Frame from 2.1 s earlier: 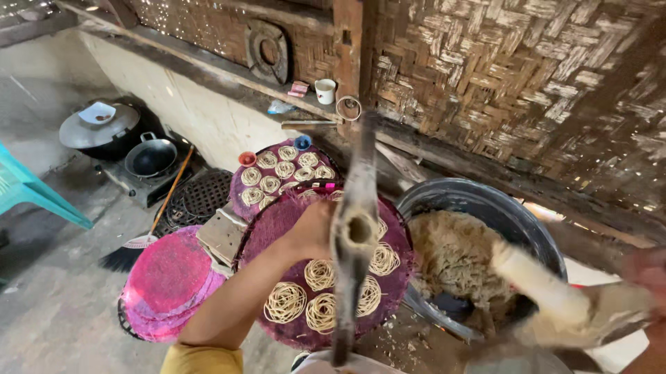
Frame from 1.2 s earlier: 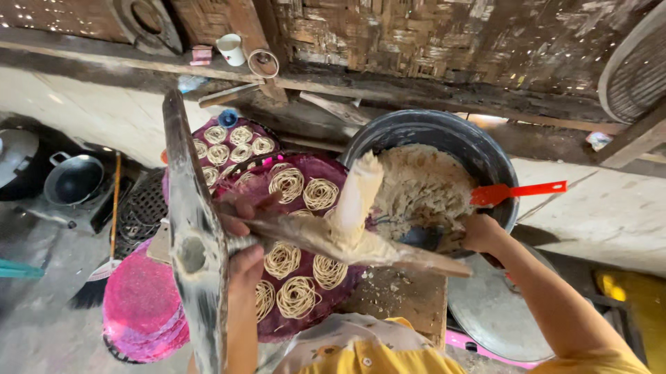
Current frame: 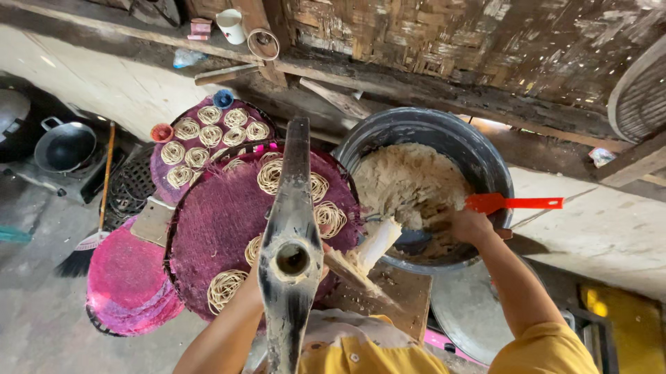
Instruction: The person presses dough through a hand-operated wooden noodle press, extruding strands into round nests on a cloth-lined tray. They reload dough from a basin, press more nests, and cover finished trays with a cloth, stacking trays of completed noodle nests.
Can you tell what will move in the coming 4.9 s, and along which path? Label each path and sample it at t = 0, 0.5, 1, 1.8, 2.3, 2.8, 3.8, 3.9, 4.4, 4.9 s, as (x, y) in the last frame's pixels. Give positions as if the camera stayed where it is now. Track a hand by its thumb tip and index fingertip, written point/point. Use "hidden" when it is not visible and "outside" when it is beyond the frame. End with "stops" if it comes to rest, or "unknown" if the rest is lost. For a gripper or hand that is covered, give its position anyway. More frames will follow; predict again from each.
noodle press barrel with dark handles: (291, 260) (381, 220) (401, 217) (394, 215) (375, 205) (379, 203) (405, 197) (376, 188) (364, 181) (300, 162)
wooden press plunger with handles: (359, 270) (397, 234) (386, 265) (380, 273) (384, 262) (396, 259) (395, 234) (397, 234) (394, 241) (370, 234)
wooden dough spatula: (447, 223) (465, 197) (488, 218) (462, 216) (461, 197) (452, 213) (433, 207) (429, 212) (433, 230) (471, 213)
left hand: (323, 270)/(323, 230) (377, 231)/(377, 210) (393, 228)/(389, 208) (390, 225)/(384, 204) (376, 210)/(371, 195) (383, 208)/(376, 189) (392, 197)/(384, 184) (382, 190)/(372, 177) (374, 178)/(370, 165) (320, 153)/(336, 142)
right hand: (447, 221)/(441, 212) (489, 220)/(473, 206) (458, 228)/(433, 203) (500, 225)/(496, 202) (510, 215)/(502, 189) (502, 224)/(507, 195) (447, 223)/(450, 208) (453, 230)/(456, 215) (449, 233)/(457, 218) (474, 225)/(483, 209)

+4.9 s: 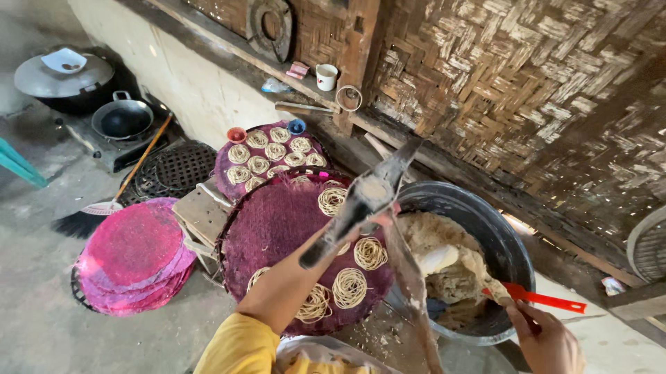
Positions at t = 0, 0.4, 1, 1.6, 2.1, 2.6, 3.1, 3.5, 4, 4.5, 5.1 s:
noodle press barrel with dark handles: (369, 194) (346, 219) (327, 247) (204, 279) (106, 305) (214, 264) (317, 247) (336, 231) (326, 229) (337, 225) (335, 239)
wooden press plunger with handles: (412, 275) (427, 290) (379, 244) (162, 306) (57, 354) (253, 256) (374, 227) (382, 207) (359, 216) (369, 217) (361, 229)
wooden dough spatula: (497, 291) hidden hidden (456, 319) (456, 319) (456, 319) (456, 319) (456, 319) (456, 319) (456, 319) hidden
left hand: (392, 192)/(404, 189) (356, 261)/(374, 177) (329, 270)/(329, 239) (209, 317)/(216, 285) (173, 345)/(176, 319) (244, 286)/(249, 247) (260, 184)/(305, 103) (297, 162)/(320, 96) (257, 119)/(281, 124) (249, 118)/(271, 128) (262, 134)/(283, 148)
right hand: (497, 303)/(506, 292) (492, 314)/(413, 279) (369, 301)/(400, 247) (430, 299)/(435, 272) (410, 282)/(388, 270) (399, 201)/(410, 195) (431, 275)/(368, 288) (435, 246)/(384, 259) (400, 242)/(375, 250) (411, 254)/(405, 246) (399, 272)/(398, 265)

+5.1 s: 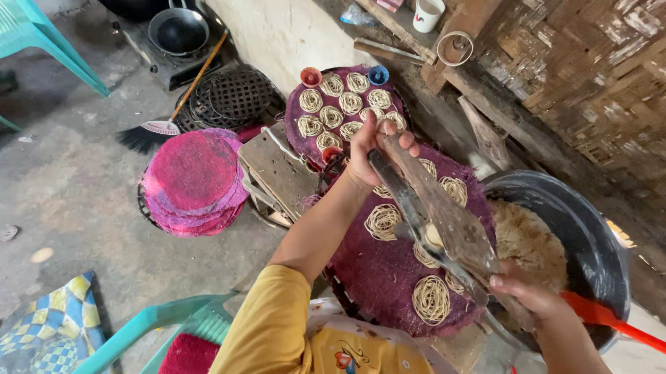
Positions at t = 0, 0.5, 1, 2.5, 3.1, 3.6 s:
noodle press barrel with dark handles: (421, 231) (427, 213) (370, 224) (408, 228) (424, 245) (408, 244)
wooden press plunger with handles: (456, 226) (478, 211) (404, 212) (447, 221) (458, 255) (444, 249)
left hand: (367, 99)/(393, 124) (370, 73)/(438, 64) (290, 94)/(331, 79) (334, 80)/(392, 69) (372, 133)/(410, 139) (356, 120)/(398, 123)
right hand: (481, 275)/(473, 259) (514, 255)/(479, 241) (439, 240)/(423, 240) (493, 270)/(484, 258) (501, 308)/(488, 316) (485, 308)/(479, 319)

